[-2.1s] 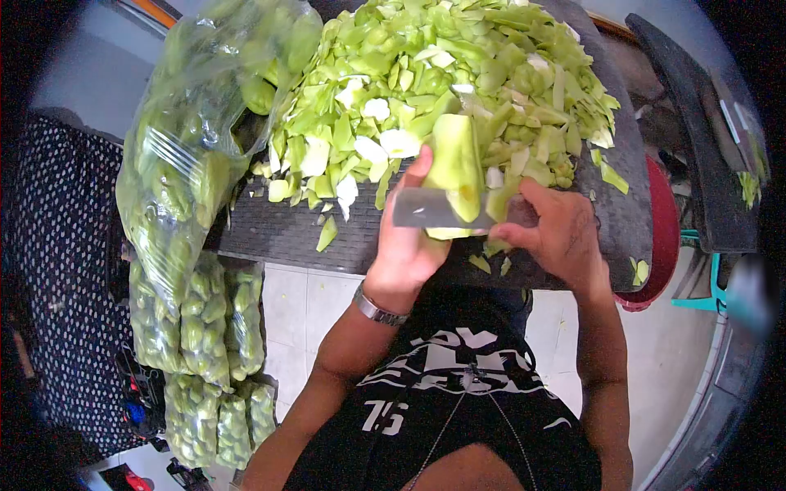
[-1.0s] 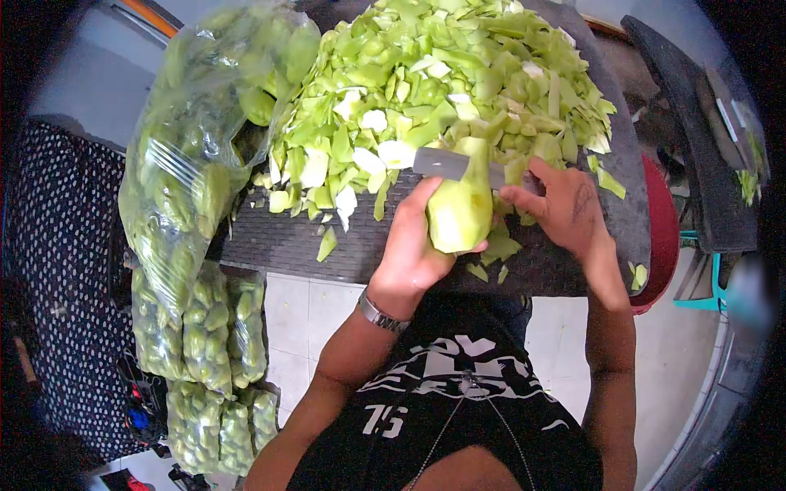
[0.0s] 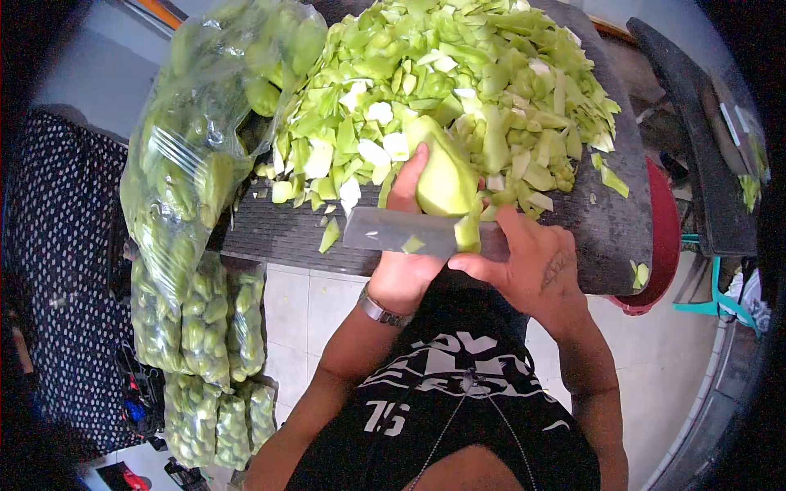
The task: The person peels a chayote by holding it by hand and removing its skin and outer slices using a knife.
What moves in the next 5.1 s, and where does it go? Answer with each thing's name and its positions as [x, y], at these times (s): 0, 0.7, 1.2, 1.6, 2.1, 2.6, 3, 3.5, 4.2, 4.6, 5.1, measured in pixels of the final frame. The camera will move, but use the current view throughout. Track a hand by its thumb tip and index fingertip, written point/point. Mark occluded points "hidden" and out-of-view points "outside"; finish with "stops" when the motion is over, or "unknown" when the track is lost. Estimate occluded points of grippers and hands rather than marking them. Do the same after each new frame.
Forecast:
pale green chayote: [442, 174] [443, 177] [455, 180] [445, 185] [447, 194] [467, 203] [468, 201] [439, 181] [442, 178] [457, 210] [445, 201]
broad-bladed steel knife: [432, 234] [494, 173] [457, 220] [482, 184] [489, 195] [471, 194] [474, 191] [504, 162] [472, 207] [489, 175] [464, 202]
left hand: [416, 152]/[458, 151] [406, 145]/[449, 145] [422, 156]/[457, 156] [409, 157]/[447, 157] [413, 166]/[452, 169] [436, 189]/[457, 175] [469, 215]/[478, 191] [409, 150]/[443, 151] [413, 155]/[452, 151] [420, 176]/[460, 174] [402, 165]/[460, 167]
right hand: [452, 273]/[499, 219] [520, 207]/[552, 211] [485, 241]/[530, 214] [511, 213]/[540, 209] [514, 216]/[550, 198] [497, 220]/[544, 205] [498, 212]/[540, 192] [529, 192]/[542, 201] [495, 235]/[536, 212] [511, 206]/[547, 194] [554, 143]/[559, 179]

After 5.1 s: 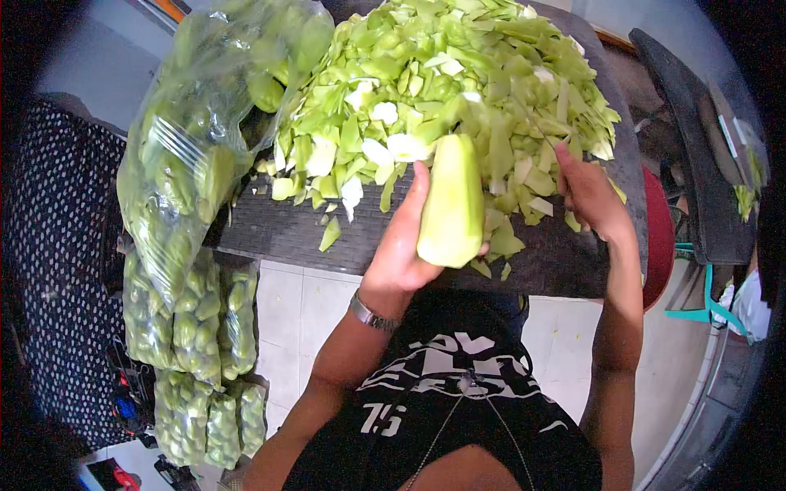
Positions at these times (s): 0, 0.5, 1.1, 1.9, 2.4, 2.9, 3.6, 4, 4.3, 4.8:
pale green chayote: [451, 203] [452, 181] [469, 190] [471, 199] [455, 211] [475, 203] [471, 231] [453, 208] [459, 186] [463, 184]
broad-bladed steel knife: [469, 205] [440, 234] [448, 227] [458, 221] [519, 154] [453, 239] [481, 190] [468, 208] [454, 226] [443, 239]
left hand: [410, 166]/[466, 170] [423, 165]/[464, 153] [440, 160]/[481, 158] [449, 170]/[487, 170] [428, 185]/[467, 185] [477, 248]/[473, 188] [480, 253]/[491, 211] [450, 195]/[471, 183] [444, 164]/[473, 161] [430, 164]/[472, 164]
right hand: [557, 150]/[560, 185] [466, 267]/[509, 225] [477, 253]/[519, 219] [485, 246]/[521, 211] [542, 188]/[550, 200] [486, 261]/[518, 228] [509, 209]/[536, 197] [566, 173]/[572, 194] [485, 258]/[518, 236] [474, 262]/[512, 224]

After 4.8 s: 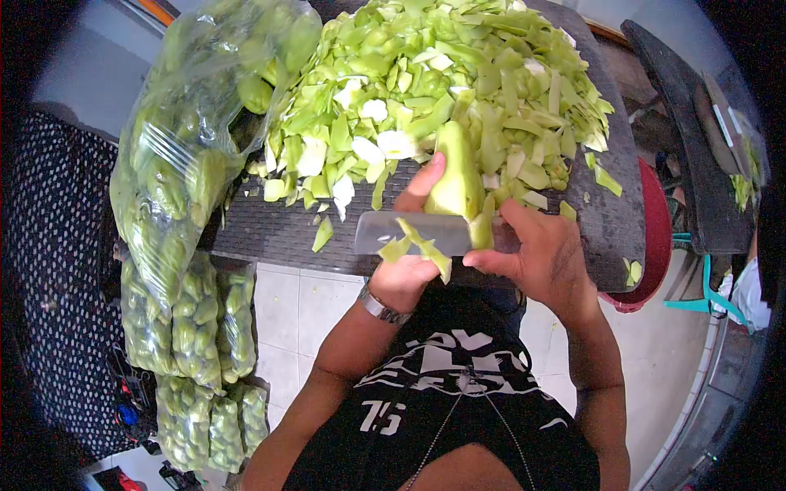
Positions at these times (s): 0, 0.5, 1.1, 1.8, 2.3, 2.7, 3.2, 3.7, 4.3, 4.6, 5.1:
pale green chayote: [454, 179] [461, 184] [454, 213] [466, 230] [458, 199] [460, 193] [454, 200] [460, 181] [460, 192] [454, 204] [442, 202]
broad-bladed steel knife: [435, 236] [446, 228] [536, 141] [502, 176] [463, 208] [441, 248] [517, 152] [441, 238] [471, 227] [492, 209] [515, 182]
left hand: [419, 160]/[463, 159] [431, 162]/[474, 159] [417, 180]/[471, 179] [472, 265]/[487, 195] [431, 176]/[459, 170] [433, 163]/[471, 171] [428, 169]/[470, 164] [430, 177]/[462, 166] [432, 165]/[472, 161] [421, 173]/[459, 166] [409, 169]/[458, 168]
right hand: [467, 258]/[506, 219] [476, 259]/[508, 229] [552, 171]/[562, 187] [526, 200]/[545, 190] [496, 239]/[526, 231] [469, 279]/[516, 243] [536, 199]/[546, 202] [469, 271]/[504, 227] [495, 254]/[533, 226] [515, 232]/[546, 212] [537, 204]/[565, 192]

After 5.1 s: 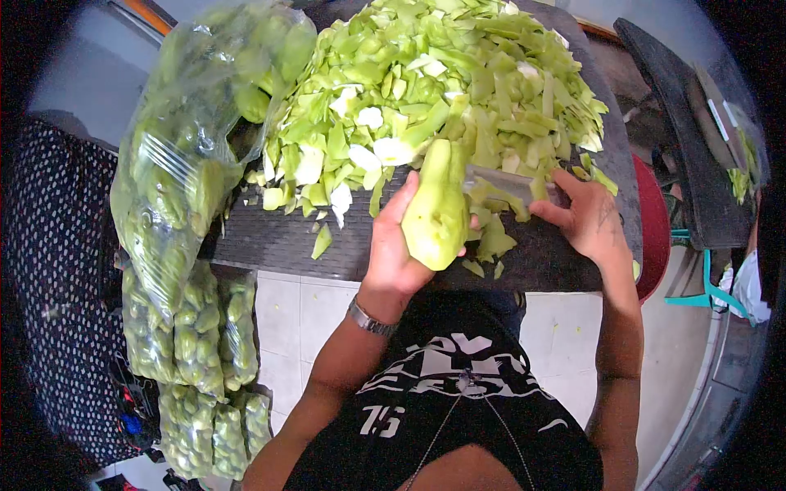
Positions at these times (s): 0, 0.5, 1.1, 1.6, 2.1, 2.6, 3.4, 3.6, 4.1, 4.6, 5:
pale green chayote: [437, 207] [446, 226] [449, 207] [444, 189] [440, 189] [429, 192] [459, 193] [459, 193] [452, 194] [454, 175] [467, 178]
broad-bladed steel knife: [510, 185] [534, 137] [489, 173] [433, 250] [435, 238] [482, 218] [456, 249] [454, 259] [466, 254] [450, 228] [443, 226]
left hand: [405, 175]/[453, 173] [415, 183]/[465, 183] [435, 180]/[464, 170] [429, 159]/[463, 166] [420, 154]/[458, 167] [407, 154]/[442, 154] [437, 205]/[458, 165] [416, 152]/[475, 161] [408, 166]/[468, 161] [421, 166]/[449, 149] [436, 168]/[461, 152]
right hand: [532, 206]/[560, 193] [550, 162]/[571, 180] [520, 204]/[544, 214] [461, 276]/[506, 244] [460, 271]/[504, 238] [505, 242]/[544, 231] [489, 272]/[517, 237] [487, 280]/[520, 242] [498, 275]/[533, 233] [478, 264]/[520, 231] [473, 251]/[515, 221]

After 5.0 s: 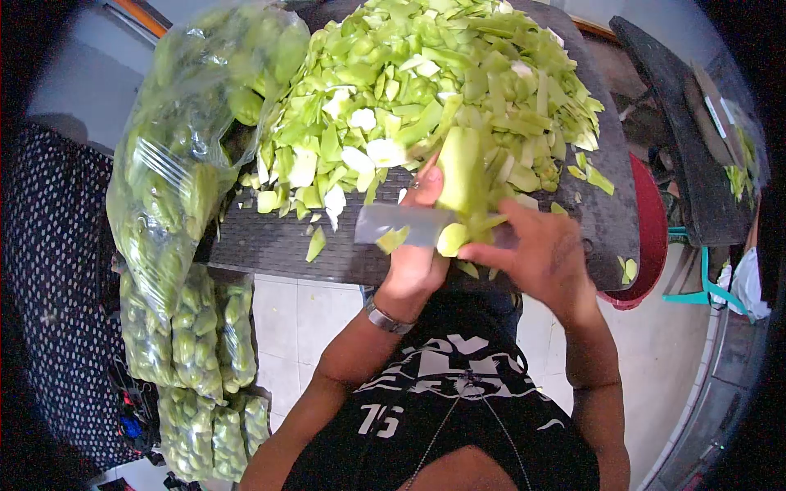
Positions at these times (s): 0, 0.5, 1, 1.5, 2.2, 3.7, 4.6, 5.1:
pale green chayote: [461, 179] [458, 200] [421, 181] [432, 179] [439, 182] [444, 190] [451, 185] [458, 176]
broad-bladed steel knife: [436, 228] [449, 192] [540, 144] [422, 242] [437, 238] stops
left hand: [429, 170]/[454, 153] [432, 184]/[455, 177] [392, 163]/[421, 156] [395, 156]/[441, 152] [415, 173]/[449, 162] [451, 228]/[438, 168] [436, 203]/[449, 161] [424, 172]/[465, 160]
right hand: [466, 253]/[510, 222] [486, 219]/[511, 204] [557, 166]/[573, 188] [449, 264]/[494, 238] [465, 263]/[505, 233] [457, 275]/[492, 227] [455, 274]/[506, 248] [459, 268]/[505, 236]

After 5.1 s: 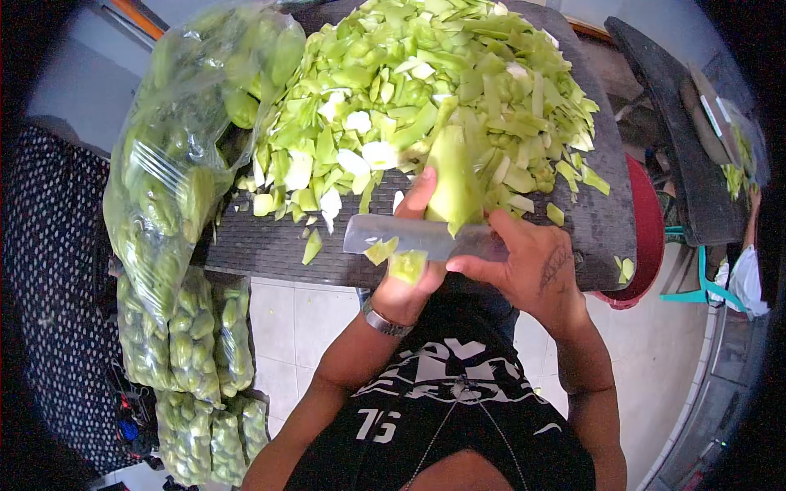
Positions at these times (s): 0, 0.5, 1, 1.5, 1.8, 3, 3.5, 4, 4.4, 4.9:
pale green chayote: [453, 178] [456, 182] [427, 194] [446, 199] [436, 214] [383, 190] [426, 189] [443, 174] [457, 185] [459, 189]
broad-bladed steel knife: [427, 239] [443, 232] [520, 151] [444, 218] [533, 144] [513, 181] [463, 195] [476, 177] [471, 190] [458, 202]
left hand: [420, 174]/[461, 161] [423, 174]/[458, 169] [404, 170]/[437, 173] [414, 209]/[439, 196] [424, 218]/[452, 189] [350, 172]/[386, 166] [403, 141]/[433, 142] [417, 129]/[449, 132] [434, 125]/[467, 137] [431, 137]/[465, 144]
right hand: [455, 269]/[501, 237] [472, 257]/[511, 228] [544, 181]/[559, 198] [477, 238]/[511, 219] [546, 175]/[571, 183] [536, 225]/[559, 198] [477, 253]/[490, 231] [484, 243]/[487, 204] [496, 246]/[498, 178] [485, 251]/[498, 179]

